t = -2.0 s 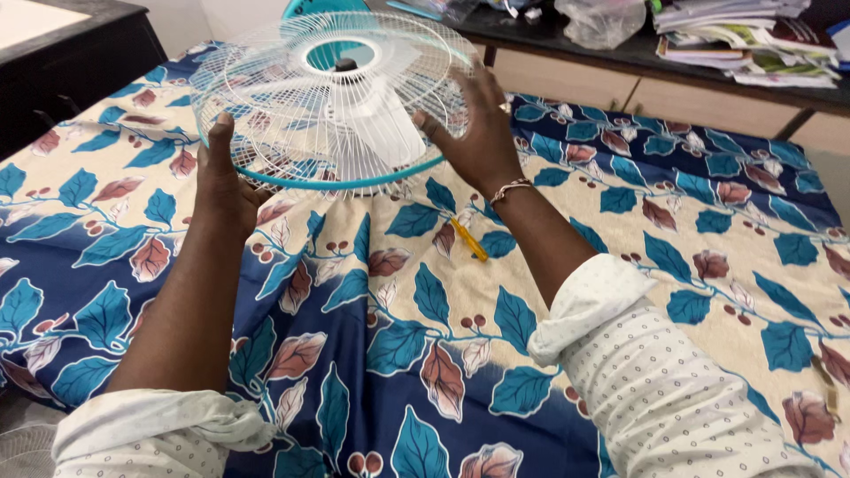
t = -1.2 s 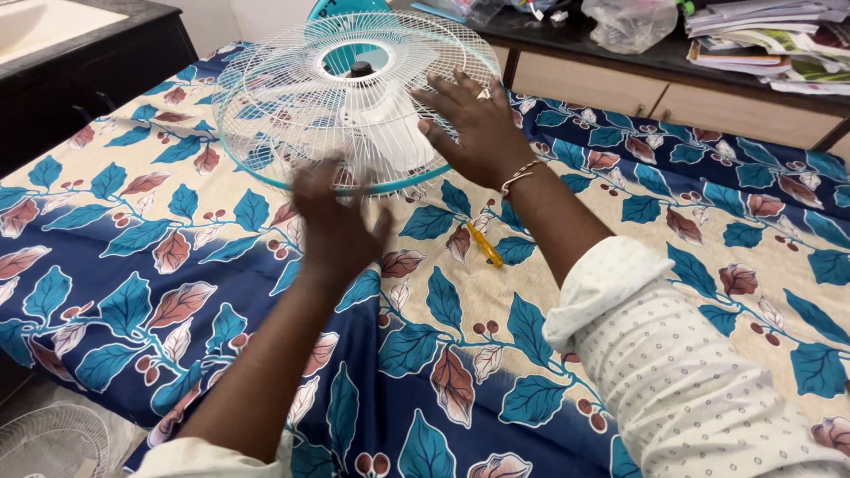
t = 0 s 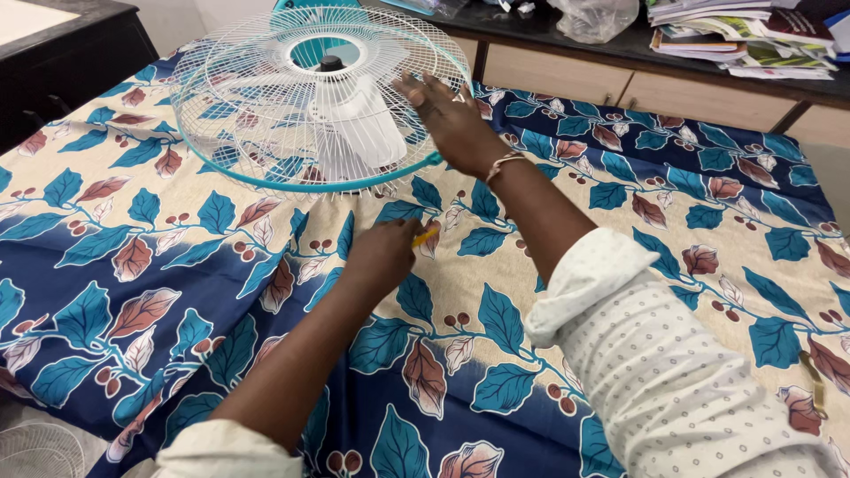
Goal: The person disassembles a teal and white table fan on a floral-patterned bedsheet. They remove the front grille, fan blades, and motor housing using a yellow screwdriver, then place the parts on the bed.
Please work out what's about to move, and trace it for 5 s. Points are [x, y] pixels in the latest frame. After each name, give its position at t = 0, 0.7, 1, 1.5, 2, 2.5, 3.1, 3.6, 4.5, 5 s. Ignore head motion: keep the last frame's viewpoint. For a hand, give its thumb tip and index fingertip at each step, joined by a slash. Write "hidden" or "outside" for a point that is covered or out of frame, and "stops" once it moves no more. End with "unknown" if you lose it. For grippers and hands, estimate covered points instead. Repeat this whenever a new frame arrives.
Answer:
yellow screwdriver: [424, 236] [407, 412] [383, 320] [344, 172] [375, 206] [402, 176] [410, 176] [406, 176] [389, 176] [393, 175]
white front fan grille: [324, 86] [319, 82] [325, 90] [330, 85] [319, 82] [320, 88] [323, 91] [320, 93] [308, 93] [312, 99]
teal and white table fan: [337, 117] [333, 110] [336, 117] [343, 113] [333, 110] [333, 113] [335, 114] [332, 115] [320, 111] [323, 115]
white three-blade fan propeller: [336, 88] [334, 82] [333, 91] [343, 87] [330, 85] [330, 86] [332, 87] [328, 88] [317, 84] [319, 91]
left hand: [405, 255]/[416, 234] [412, 407]/[404, 350] [420, 352]/[410, 343] [353, 182]/[355, 162] [383, 212]/[380, 198] [396, 194]/[389, 181] [396, 196]/[396, 182] [397, 194]/[396, 180] [386, 194]/[375, 177] [391, 190]/[380, 177]
right hand: [413, 102]/[394, 83] [385, 131]/[380, 79] [360, 148]/[358, 94] [385, 123]/[374, 91] [440, 87]/[446, 62] [436, 96]/[454, 66] [438, 101]/[455, 73] [435, 103]/[452, 71] [441, 124]/[440, 82] [432, 147]/[434, 133]

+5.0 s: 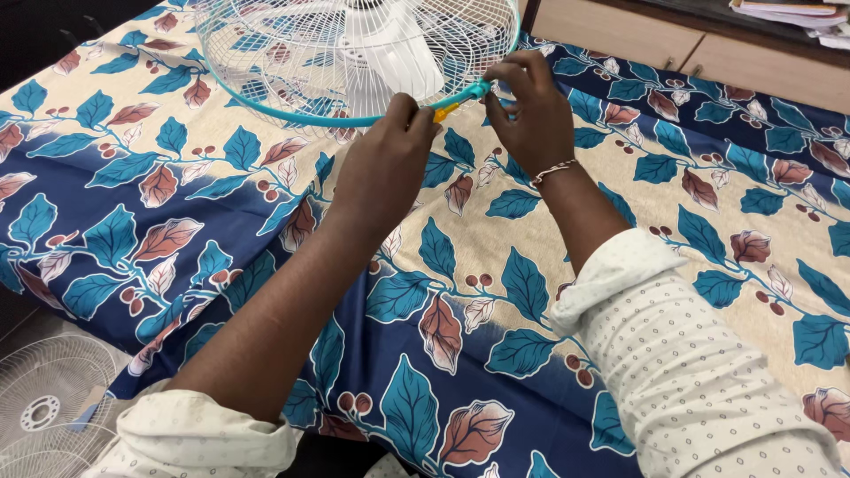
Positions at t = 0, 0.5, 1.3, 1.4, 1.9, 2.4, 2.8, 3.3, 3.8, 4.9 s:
yellow screwdriver: [442, 113] [454, 111] [447, 120] [447, 121] [436, 110] [428, 115] [437, 112] [433, 115] [428, 117] [428, 125]
left hand: [436, 132]/[426, 118] [432, 142]/[439, 126] [437, 137]/[422, 127] [443, 138]/[422, 133] [433, 120]/[412, 108] [428, 124]/[402, 107] [420, 102]/[395, 123] [428, 113]/[400, 132] [427, 126]/[409, 114] [426, 136]/[409, 118]

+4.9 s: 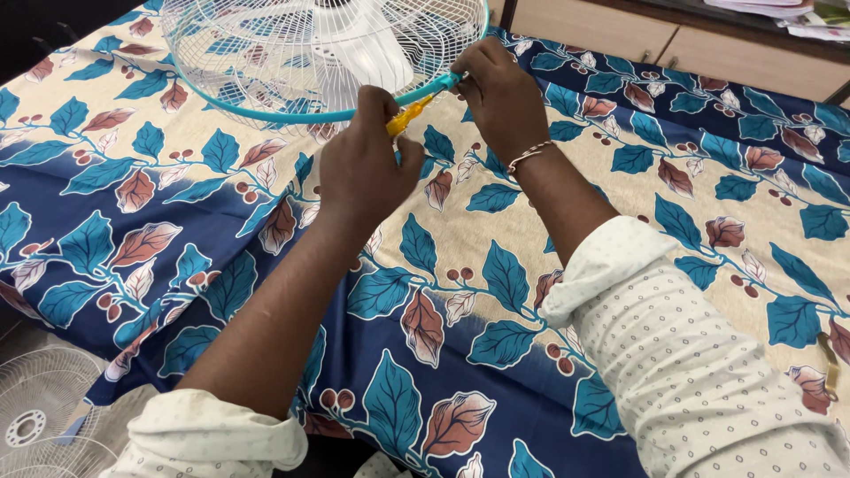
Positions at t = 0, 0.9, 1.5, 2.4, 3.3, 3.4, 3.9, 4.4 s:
yellow screwdriver: [405, 117] [414, 106] [409, 108] [395, 141] [376, 212] stops
teal grille rim ring: [325, 29] [333, 31] [334, 32] [336, 32] [348, 22] stops
white front fan grille: [327, 24] [334, 26] [334, 23] [333, 19] [347, 4] [349, 4] outside outside
teal and white table fan: [339, 41] [345, 44] [345, 45] [345, 45] [353, 35] stops
white three-blade fan propeller: [337, 20] [343, 23] [342, 16] [340, 14] outside stops
left hand: [405, 128]/[387, 111] [398, 99]/[374, 127] [407, 113]/[387, 112] [383, 129]/[360, 141] [339, 113]/[338, 49] [337, 124]/[333, 57] [300, 95]/[339, 63] [314, 99]/[328, 73]
right hand: [456, 79]/[458, 72] [462, 82]/[465, 83] [457, 82]/[458, 75] [462, 93]/[463, 73] [381, 117]/[353, 66] [383, 118]/[354, 67] [385, 117]/[363, 76] [387, 101]/[373, 76]

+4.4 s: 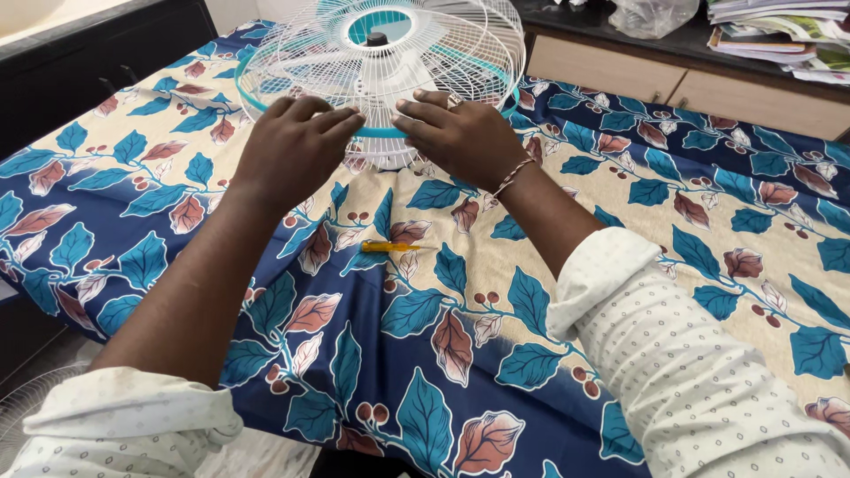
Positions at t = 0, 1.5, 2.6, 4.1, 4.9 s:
teal grille rim ring: [377, 73] outside [93, 91] [154, 149] [154, 149]
white front fan grille: [381, 56] [381, 56] [381, 56] [401, 30] [403, 36]
left hand: [345, 140]/[358, 118] [268, 74]/[266, 69] [109, 219]/[106, 207] [299, 97]/[276, 68] [290, 38]/[308, 56]
right hand: [411, 142]/[399, 121] [390, 57]/[383, 51] [212, 160]/[209, 165] [328, 80]/[320, 7] [371, 79]/[350, 15]

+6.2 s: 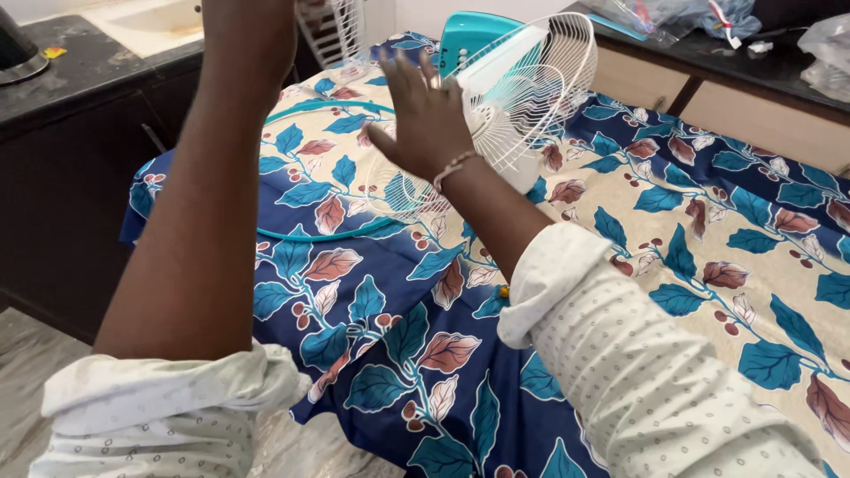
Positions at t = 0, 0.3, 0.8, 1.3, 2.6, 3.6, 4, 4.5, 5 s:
white front fan grille: hidden [301, 50] [318, 124] [289, 135] [323, 147] stops
teal and white table fan: [494, 119] [489, 118] [480, 115] [493, 109] [598, 128] [614, 139] [622, 144] stops
white three-blade fan propeller: [478, 77] [466, 86] [449, 95] [471, 91] [583, 108] [605, 128] [609, 127] [610, 112] [605, 108]
black blade cap: hidden [446, 91] [434, 89] [455, 81] [575, 105] [609, 127] [610, 128] [619, 123] [618, 127]
right hand: [367, 125]/[393, 55] [391, 171]/[410, 131] [393, 220]/[397, 185] [457, 196]/[459, 189] [676, 216]/[662, 218] [703, 202]/[685, 204] [596, 159]/[610, 97] [594, 154]/[610, 98] [603, 148]/[610, 99]

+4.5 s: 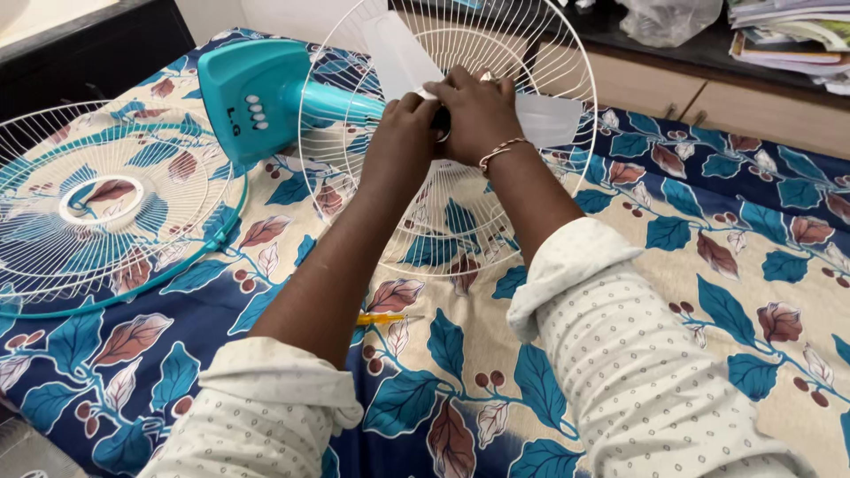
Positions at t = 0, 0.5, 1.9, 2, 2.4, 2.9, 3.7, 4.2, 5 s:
white three-blade fan propeller: [436, 106] [430, 101] [433, 118] [434, 117] [430, 114] [422, 125] stops
black blade cap: [441, 119] [443, 124] [425, 118] [426, 119] [424, 121] stops
left hand: [434, 141]/[434, 108] [442, 134]/[427, 106] [430, 106]/[408, 127] [430, 106]/[408, 127] [433, 118]/[405, 120] [426, 147]/[396, 102] [428, 166]/[390, 92] [433, 165]/[383, 98] [429, 165]/[385, 99]
right hand: [427, 156]/[428, 92] [435, 148]/[429, 92] [429, 161]/[423, 91] [428, 159]/[423, 92] [423, 163]/[423, 91] [431, 145]/[431, 83] [406, 117]/[445, 121] [403, 126]/[436, 137] [403, 143]/[432, 106]

